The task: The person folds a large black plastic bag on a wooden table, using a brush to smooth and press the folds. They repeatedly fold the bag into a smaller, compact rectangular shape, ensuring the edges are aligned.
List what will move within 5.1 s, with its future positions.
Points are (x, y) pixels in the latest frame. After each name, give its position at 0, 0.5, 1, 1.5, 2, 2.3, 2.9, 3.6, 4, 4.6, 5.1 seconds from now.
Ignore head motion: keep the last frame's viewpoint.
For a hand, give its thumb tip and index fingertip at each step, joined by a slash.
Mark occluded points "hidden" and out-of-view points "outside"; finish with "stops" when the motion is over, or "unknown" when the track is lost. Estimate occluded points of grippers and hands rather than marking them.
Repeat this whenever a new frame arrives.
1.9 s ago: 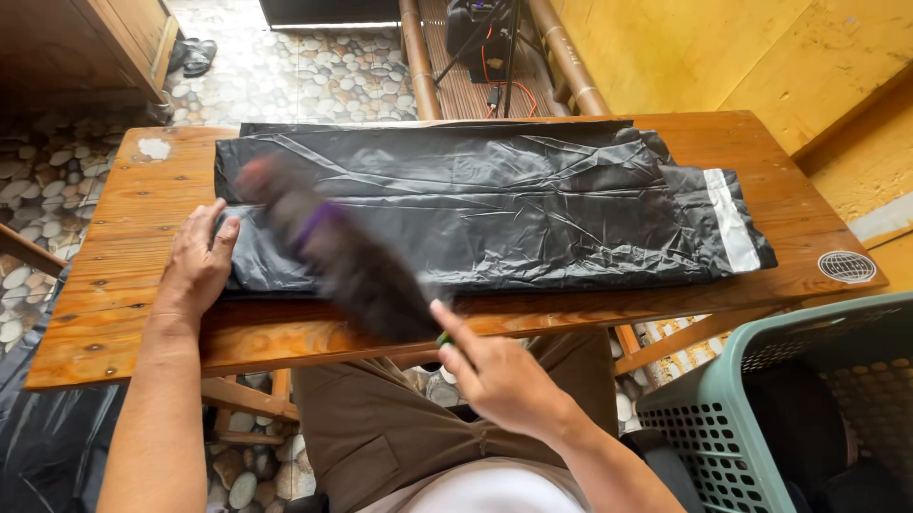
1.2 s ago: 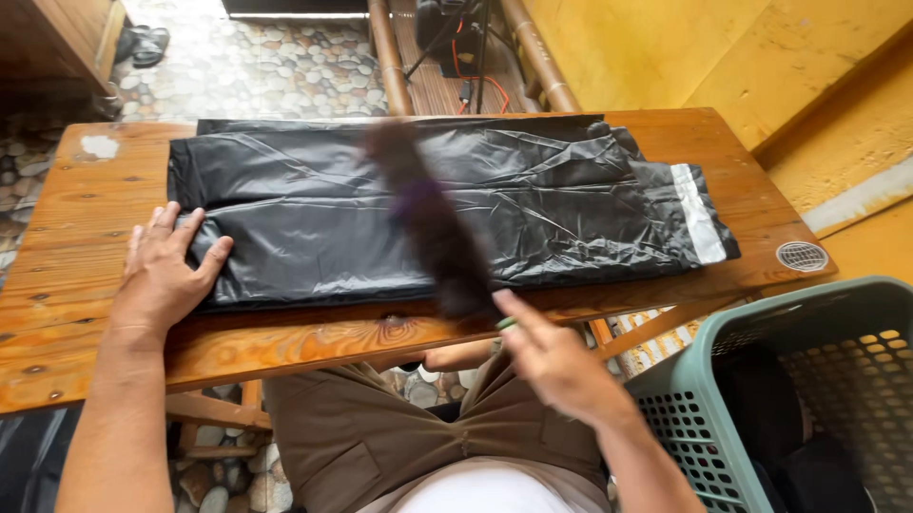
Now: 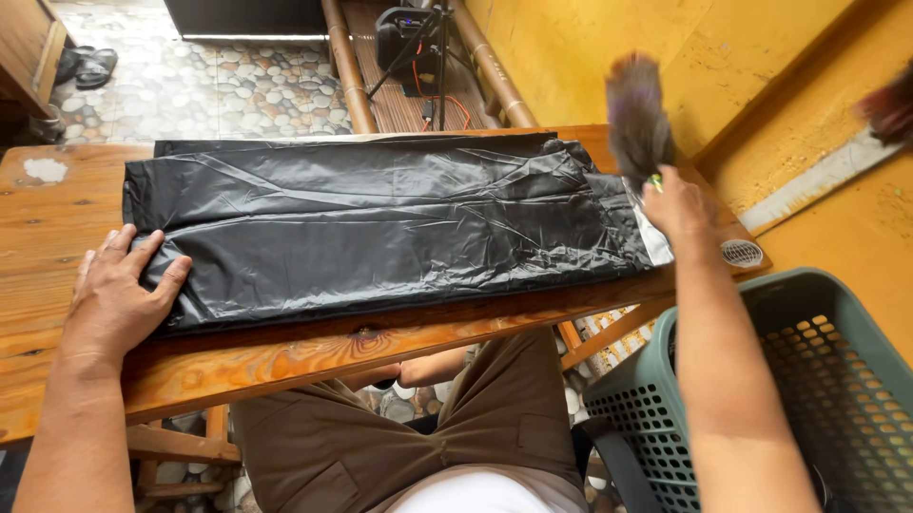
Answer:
black plastic bag with silver stripe: (399, 228) (409, 220) (416, 221) (415, 218) (420, 213) (416, 208) (419, 175) (427, 196) (415, 209) (406, 205) (413, 208)
feather duster with green dotted handle: (643, 143) (658, 159) (663, 168) stops
left hand: (186, 265)/(162, 236) (184, 265)/(150, 225) (182, 267)/(186, 247) (272, 249)/(278, 237) (135, 253)/(176, 245) (135, 311)/(147, 249) (165, 180)/(144, 206) (180, 195)/(147, 217) (178, 203)/(130, 219) (292, 192)/(264, 172) (253, 201)/(218, 179)
right hand: (651, 185)/(664, 170) (658, 205)/(672, 177) (488, 304)/(447, 262) (478, 293)/(448, 262) (495, 251)/(471, 242) (492, 209)/(482, 205) (525, 135)/(552, 126) (553, 127)/(579, 140) (562, 154)/(582, 156) (431, 184)/(435, 157) (495, 177)/(500, 156)

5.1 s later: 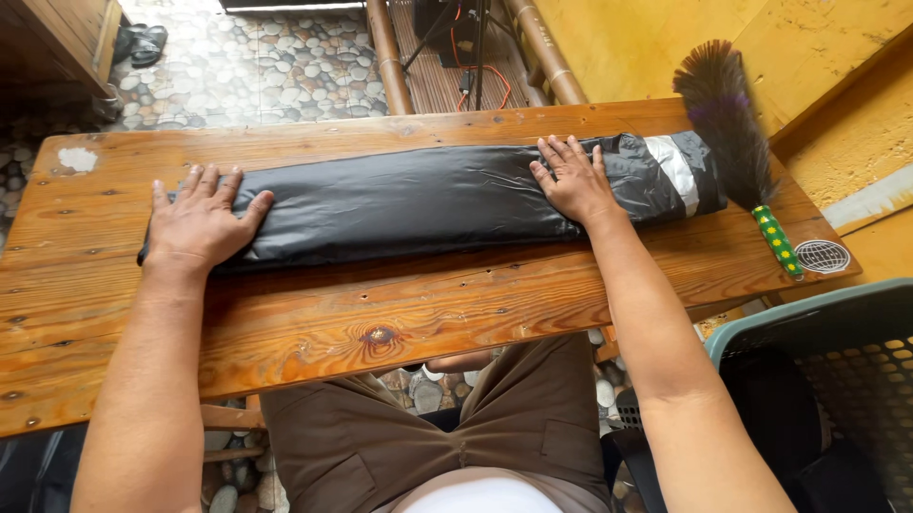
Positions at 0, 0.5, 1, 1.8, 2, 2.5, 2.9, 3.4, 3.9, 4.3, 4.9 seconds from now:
feather duster with green dotted handle: (740, 154) (740, 154) (738, 148) (266, 316) (492, 240) (408, 283) (697, 203) (450, 195) (723, 141) (730, 156) (730, 156)
left hand: (271, 195)/(238, 169) (247, 201)/(214, 177) (229, 192)/(201, 172) (192, 180)/(192, 176) (209, 187)/(203, 177) (204, 190)/(200, 177) (205, 188)/(202, 178) (208, 191)/(205, 179) (219, 194)/(208, 178) (254, 188)/(226, 152) (360, 185)/(346, 166)
right hand: (531, 166)/(539, 140) (600, 140)/(599, 133) (760, 223)/(784, 230) (376, 408)/(358, 349) (542, 309)/(539, 268) (499, 368)/(491, 312) (647, 259)/(664, 236) (498, 282)/(502, 240) (749, 216)/(751, 185) (642, 147)/(656, 118) (593, 173)/(610, 154)

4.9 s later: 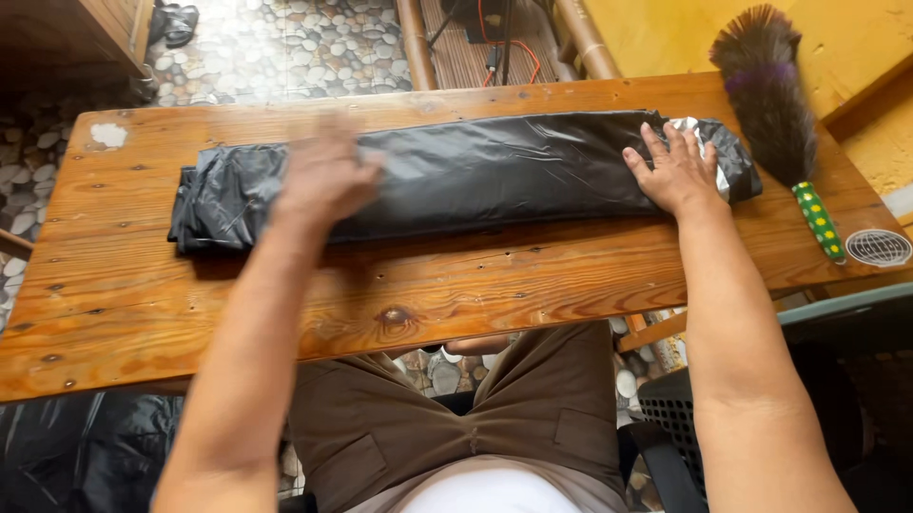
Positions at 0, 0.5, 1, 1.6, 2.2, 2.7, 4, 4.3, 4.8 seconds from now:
left hand: (381, 161)/(368, 141) (482, 183)/(458, 146) (475, 179)/(456, 143) (301, 180)/(276, 153) (297, 185)/(272, 152) (282, 182)/(262, 152) (229, 177)/(212, 155) (213, 192)/(172, 223) (195, 193)/(189, 214)
right hand: (625, 150)/(644, 130) (624, 150)/(644, 122) (474, 168)/(478, 143) unknown

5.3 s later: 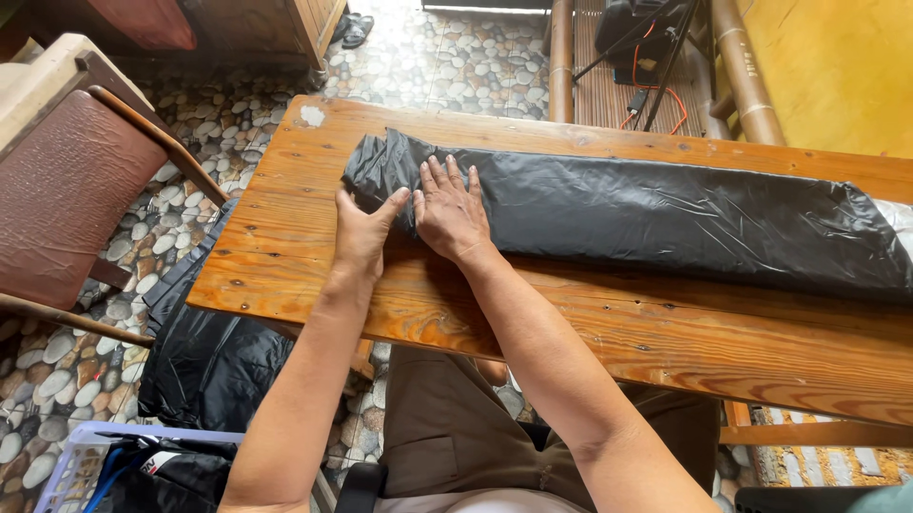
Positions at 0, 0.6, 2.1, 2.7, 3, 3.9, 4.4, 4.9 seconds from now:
black plastic bag with silver stripe: (628, 215) (636, 213) (678, 218) (695, 223) (699, 234) (692, 235) (683, 233) (691, 233)
left hand: (411, 183)/(361, 170) (429, 195)/(400, 171) (468, 172)/(460, 159) (496, 210)/(478, 171) (491, 213)/(476, 175) (480, 218)/(472, 173) (478, 225)/(442, 146) (452, 206)/(416, 217)
right hand: (414, 194)/(423, 167) (429, 194)/(422, 173) (485, 163)/(484, 147) (536, 177)/(535, 152) (529, 203)/(535, 181) (452, 175)/(460, 139) (452, 166)/(454, 147) (450, 197)/(445, 165)

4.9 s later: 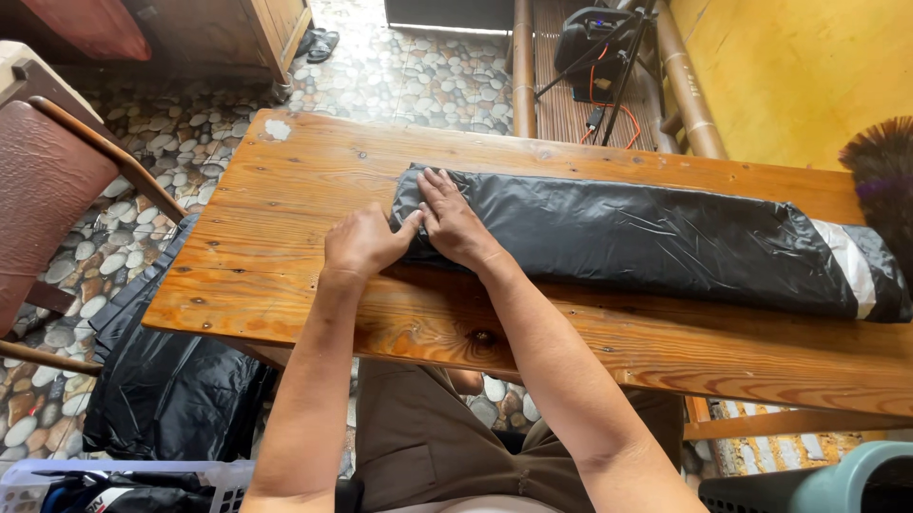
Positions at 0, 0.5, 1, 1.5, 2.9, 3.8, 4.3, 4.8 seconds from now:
black plastic bag with silver stripe: (649, 239) (655, 239) (651, 240) (653, 240) (672, 245) (660, 242) (662, 244) (650, 247)
left hand: (424, 216)/(388, 228) (431, 201)/(408, 201) (442, 206)/(416, 197) (439, 208)/(419, 190) (473, 258)/(470, 198) (491, 226)/(491, 183) (522, 208)/(520, 186) (516, 214)/(508, 196)
right hand: (421, 208)/(416, 176) (435, 188)/(431, 158) (454, 181)/(449, 142) (472, 195)/(474, 186) (510, 161)/(511, 160) (507, 222)/(513, 191) (564, 203)/(560, 176) (516, 228)/(512, 203)

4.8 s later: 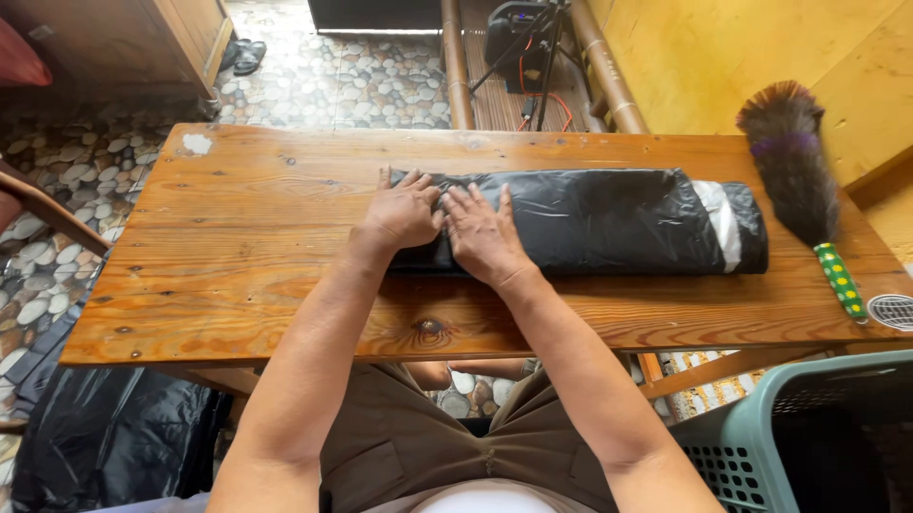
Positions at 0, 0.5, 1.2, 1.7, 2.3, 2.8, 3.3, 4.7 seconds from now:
black plastic bag with silver stripe: (575, 224) (561, 221) (561, 226) (561, 223) (556, 222) (560, 222) (561, 221) (554, 217)
left hand: (448, 207)/(440, 190) (437, 217)/(432, 193) (477, 228)/(454, 192) (476, 228)/(454, 191) (440, 192)/(418, 157) (392, 182)/(377, 196) (388, 162)/(388, 174) (427, 186)/(410, 164)
right hand: (449, 220)/(443, 196) (510, 200)/(524, 179) (525, 201)/(539, 181) (475, 222)/(474, 197) (433, 244)/(432, 219) (441, 249)/(439, 242) (440, 252)/(440, 231) (432, 259)/(421, 231)

